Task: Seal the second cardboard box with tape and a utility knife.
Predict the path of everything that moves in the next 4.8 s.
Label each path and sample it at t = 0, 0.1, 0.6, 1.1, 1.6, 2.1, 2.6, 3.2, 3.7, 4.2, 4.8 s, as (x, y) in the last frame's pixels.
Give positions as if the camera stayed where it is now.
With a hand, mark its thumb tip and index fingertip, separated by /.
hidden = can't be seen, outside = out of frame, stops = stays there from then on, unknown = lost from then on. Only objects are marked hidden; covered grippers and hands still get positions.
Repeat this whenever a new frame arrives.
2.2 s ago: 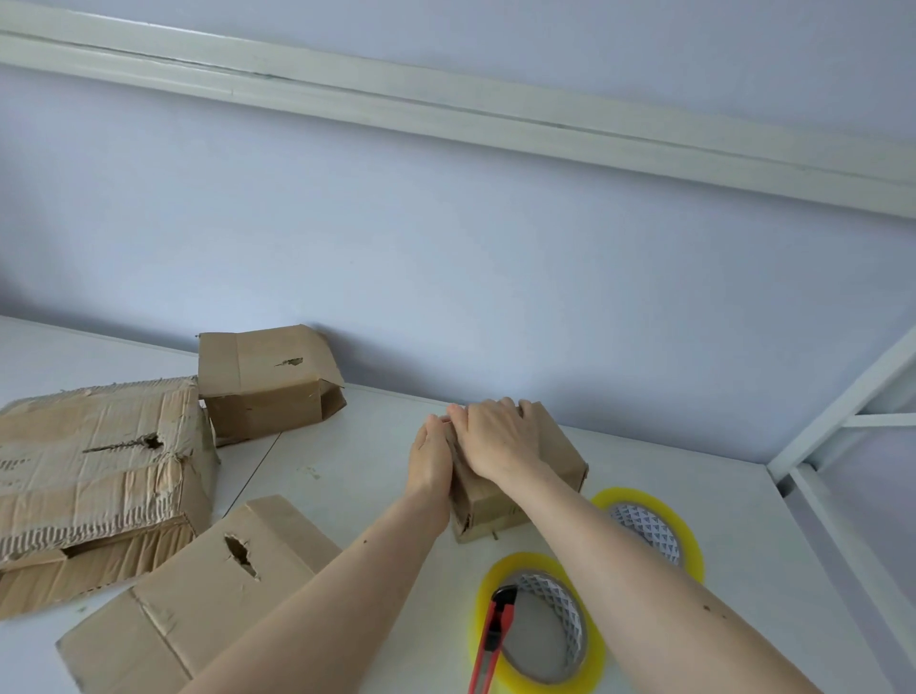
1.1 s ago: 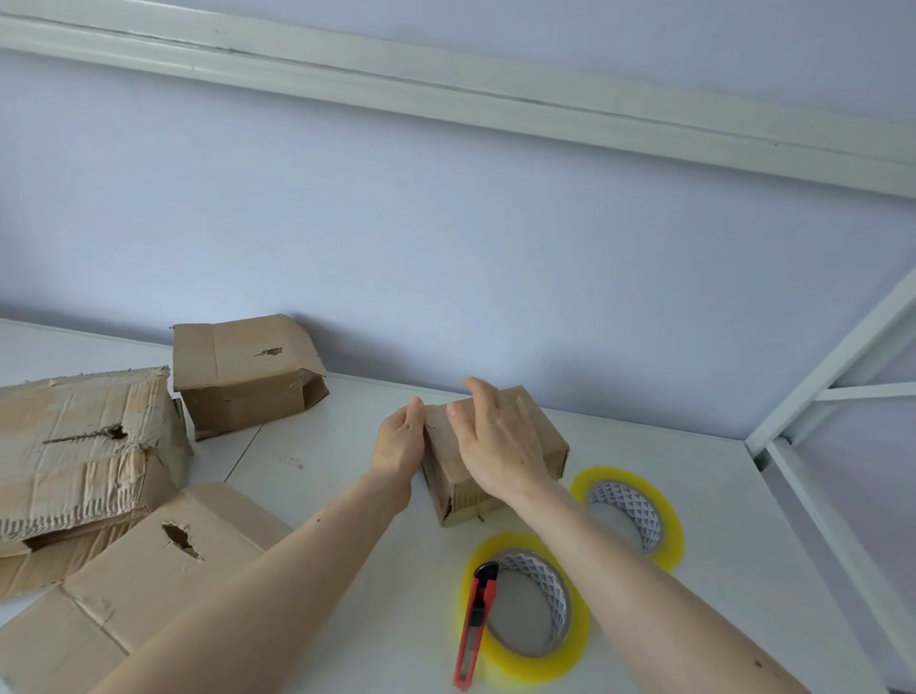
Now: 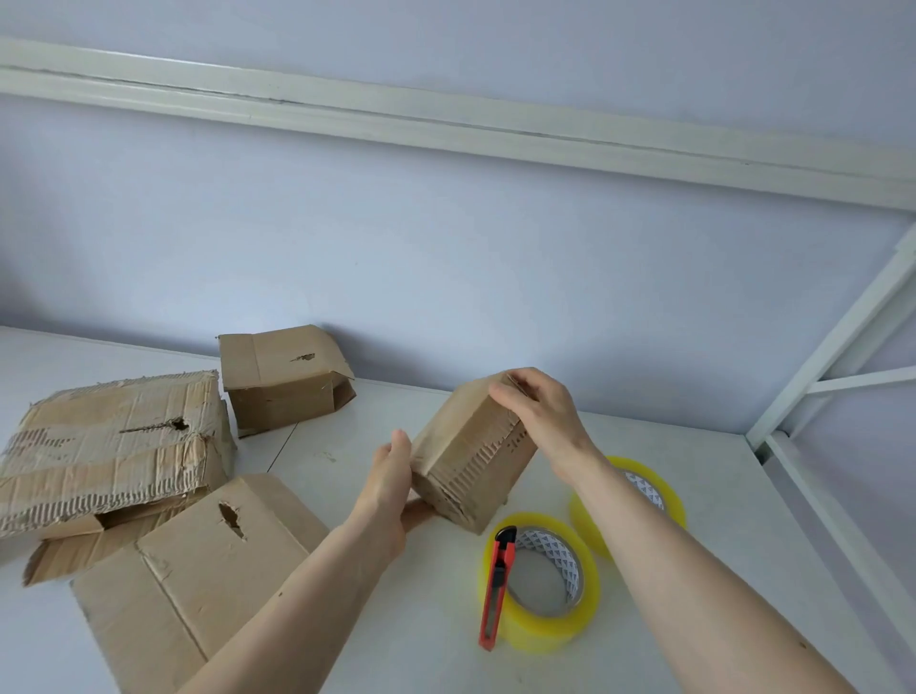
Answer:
small closed cardboard box: (472, 452) (480, 460) (459, 470) (456, 477) (455, 481) (454, 476) stops
yellow tape roll: (541, 580) (541, 580) (541, 580) (541, 580) (541, 580) (541, 580) (539, 592) (528, 477) (454, 416) (453, 421) (458, 512)
red utility knife: (497, 587) (497, 587) (497, 587) (497, 587) (497, 587) (497, 587) (497, 587) (559, 411) (499, 350) (490, 358) (500, 345)
left hand: (403, 430)/(424, 446) (417, 413)/(442, 461) (436, 411)/(417, 386) (437, 390)/(452, 390) (460, 419)/(446, 413) (463, 411)/(431, 368) (412, 405)/(384, 393) (407, 368)/(462, 453) (460, 410)/(469, 405) (477, 421)/(463, 402) (482, 490)/(482, 439)
right hand: (489, 385)/(492, 389) (478, 390)/(489, 403) (481, 397)/(474, 406) (466, 390)/(464, 402) (464, 399)/(465, 399) (498, 394)/(495, 437) (502, 661)/(512, 588) (539, 467)/(582, 423) (556, 321)/(596, 390) (467, 352)/(480, 364) (484, 332)/(499, 345)

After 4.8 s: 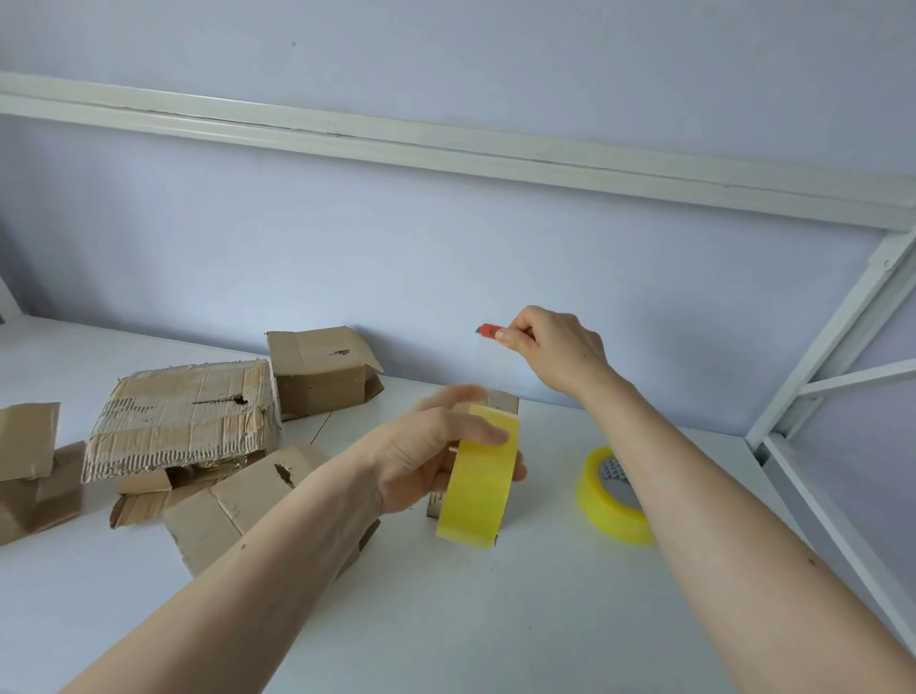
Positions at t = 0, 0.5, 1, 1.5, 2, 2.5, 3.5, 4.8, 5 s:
small closed cardboard box: (475, 444) (475, 444) (475, 444) (475, 444) (475, 444) (475, 444) (483, 440) (487, 414) (487, 418)
yellow tape roll: (478, 475) (456, 578) (457, 570) (452, 570) (451, 567) (456, 565) (460, 538) (469, 506) (461, 524)
red utility knife: (515, 336) (513, 346) (503, 375) (509, 385) (529, 366) (504, 386) (501, 403) (570, 507) (570, 507)
left hand: (500, 441)/(501, 406) (511, 499)/(495, 517) (500, 493)/(485, 520) (500, 504)/(492, 529) (501, 503)/(488, 522) (506, 498)/(495, 514) (506, 472)/(496, 486) (484, 463)/(474, 438) (498, 462)/(501, 483)
right hand: (502, 324)/(515, 337) (494, 334)/(524, 355) (481, 366)/(516, 373) (482, 382)/(515, 398) (486, 365)/(520, 372) (473, 372)/(484, 389) (457, 386)/(479, 373) (500, 417)/(492, 395) (514, 369)/(498, 382)

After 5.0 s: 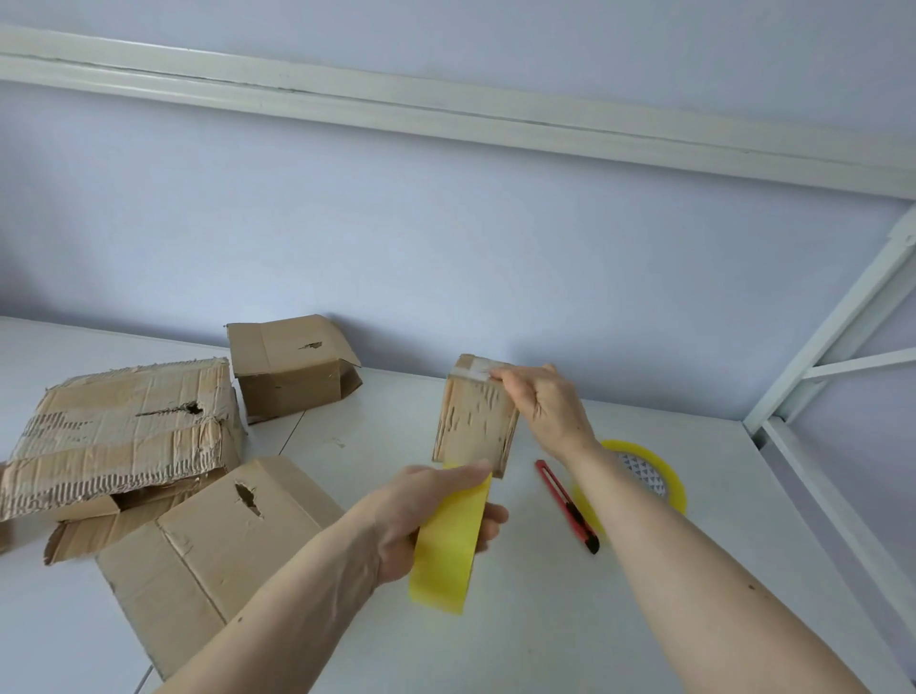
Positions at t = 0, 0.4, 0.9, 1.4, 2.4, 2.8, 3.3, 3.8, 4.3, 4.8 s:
small closed cardboard box: (477, 416) (483, 377) (491, 382) (488, 390) (484, 388) (477, 363) (476, 397) (482, 405) stops
yellow tape roll: (451, 539) (460, 494) (479, 476) (475, 480) (473, 472) (461, 448) (451, 534) (469, 520) (464, 507) (465, 512)
left hand: (491, 476)/(494, 497) (493, 429)/(484, 436) (518, 417)/(503, 415) (497, 420)/(499, 433) (487, 445)/(472, 423) (476, 417)/(473, 383) (486, 442)/(476, 471) (494, 427)/(495, 470) (491, 446)/(484, 467) (485, 432)/(470, 449)
right hand: (506, 366)/(487, 377) (513, 321)/(538, 362) (520, 332)/(514, 337) (483, 342)/(504, 349) (459, 385)/(497, 349) (466, 322)/(491, 324) (456, 332)/(489, 364) (477, 343)/(503, 364) (471, 352)/(492, 367) (475, 363)/(479, 397)

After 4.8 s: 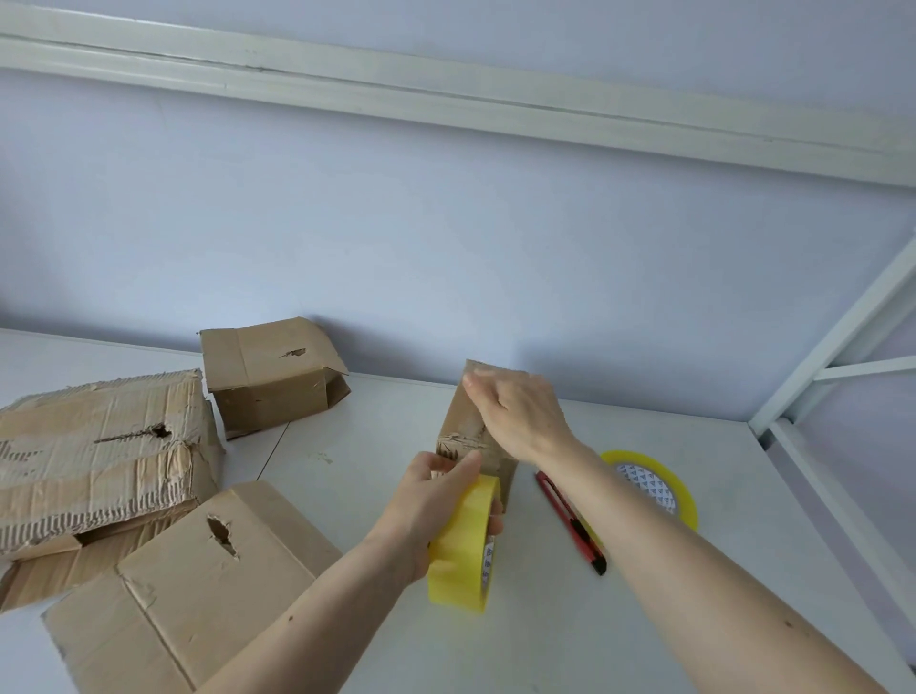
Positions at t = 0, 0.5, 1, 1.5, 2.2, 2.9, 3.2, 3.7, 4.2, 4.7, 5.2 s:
small closed cardboard box: (479, 429) (477, 427) (485, 409) (492, 381) (482, 395) (481, 405) (488, 399) stops
yellow tape roll: (464, 541) (458, 545) (481, 539) (474, 499) (470, 517) (467, 512) (465, 488) (463, 489) (463, 488) (464, 484) (461, 491)
red utility knife: (571, 522) (571, 522) (571, 522) (571, 522) (571, 522) (571, 522) (571, 522) (573, 524) (575, 482) (537, 429) (543, 395)
left hand: (485, 453)/(468, 468) (477, 490)/(471, 474) (513, 466)/(502, 470) (508, 428)/(487, 438) (489, 422)/(497, 452) (494, 436)/(477, 450) (482, 424)/(467, 422) (481, 427)/(470, 429) (482, 438)/(470, 425) (482, 432)/(472, 420) (480, 436)/(473, 433)
right hand: (472, 373)/(476, 409) (497, 416)/(484, 410) (518, 335)/(493, 365) (522, 313)/(504, 345) (502, 334)/(499, 360) (458, 338)/(483, 350) (489, 309)/(486, 319) (557, 477)/(558, 468) (550, 459)/(555, 455) (522, 443)/(519, 435) (492, 392)/(500, 364)

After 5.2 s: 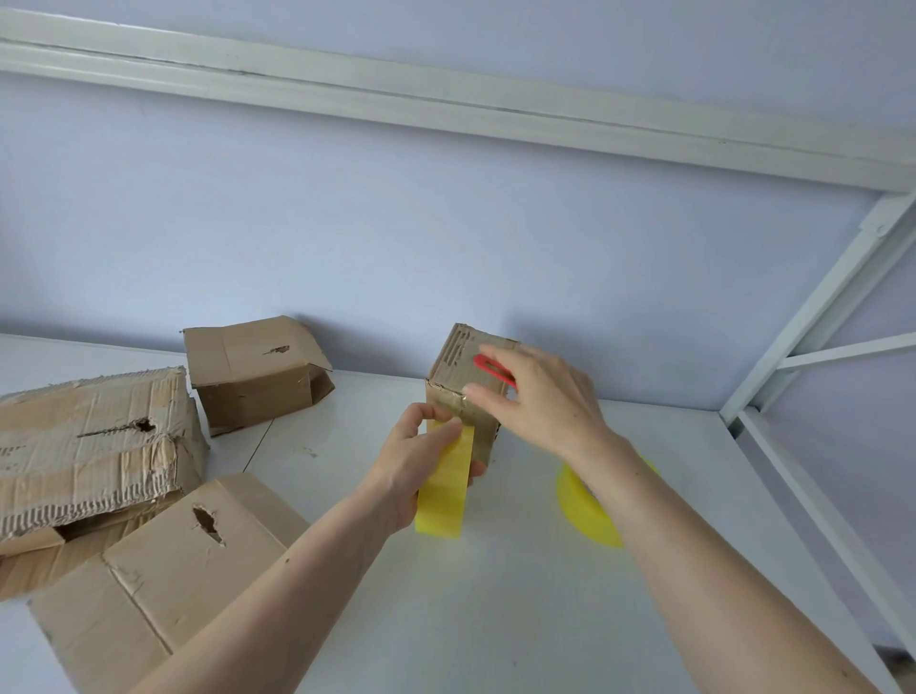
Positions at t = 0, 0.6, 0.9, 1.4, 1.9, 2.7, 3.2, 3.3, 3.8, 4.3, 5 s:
small closed cardboard box: (468, 384) (468, 384) (468, 384) (468, 384) (468, 384) (468, 384) (480, 417) (477, 420) (474, 426) (473, 410) (451, 433)
yellow tape roll: (444, 479) (443, 489) (438, 492) (437, 507) (437, 500) (490, 580) stops
red utility knife: (518, 382) (506, 385) (505, 386) (482, 442) (511, 464) (451, 606) (430, 611) stops
left hand: (460, 424)/(453, 422) (453, 432)/(452, 428) (454, 437)/(449, 440) (456, 447)/(454, 452) (471, 469)/(423, 427) (452, 336)/(436, 332) (447, 337)/(454, 343) (453, 345)/(468, 353) (450, 357)/(465, 351) (439, 352)/(455, 342) (416, 351)/(435, 365)
right hand: (470, 381)/(478, 355) (459, 383)/(469, 354) (495, 358)/(488, 374) (439, 412)/(460, 446) (450, 437)/(474, 443) (448, 585)/(445, 561) (486, 328)/(489, 352) (478, 340)/(473, 361) (475, 348)/(480, 360) (467, 360)/(480, 361) (430, 346)/(452, 368)

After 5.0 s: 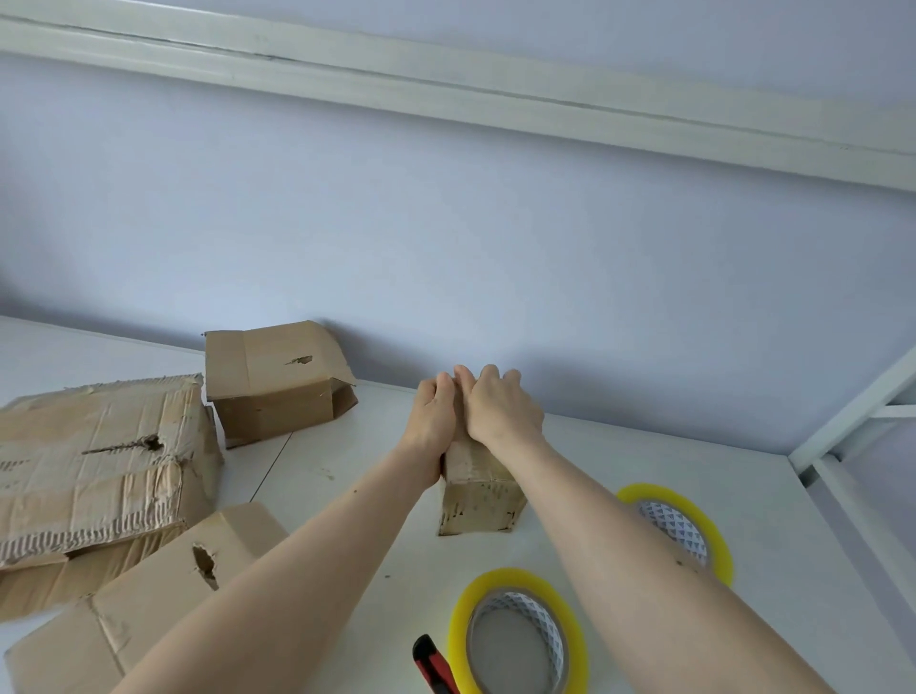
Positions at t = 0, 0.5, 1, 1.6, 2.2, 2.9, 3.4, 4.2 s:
small closed cardboard box: (481, 465) (481, 461) (477, 458) (492, 463) (483, 445) (499, 463) (489, 463) (487, 454)
left hand: (447, 373)/(468, 389) (445, 378)/(453, 387) (443, 376)/(455, 394) (461, 363)/(487, 379) (456, 361)/(474, 375) (451, 363)/(467, 384) (437, 368)/(455, 386) (439, 370)/(456, 392)
right hand: (464, 367)/(485, 390) (475, 401)/(486, 370) (466, 436)/(474, 410) (477, 359)/(497, 385) (489, 386)/(497, 354) (468, 367)/(485, 370) (472, 369)/(490, 382) (486, 421)/(518, 432)

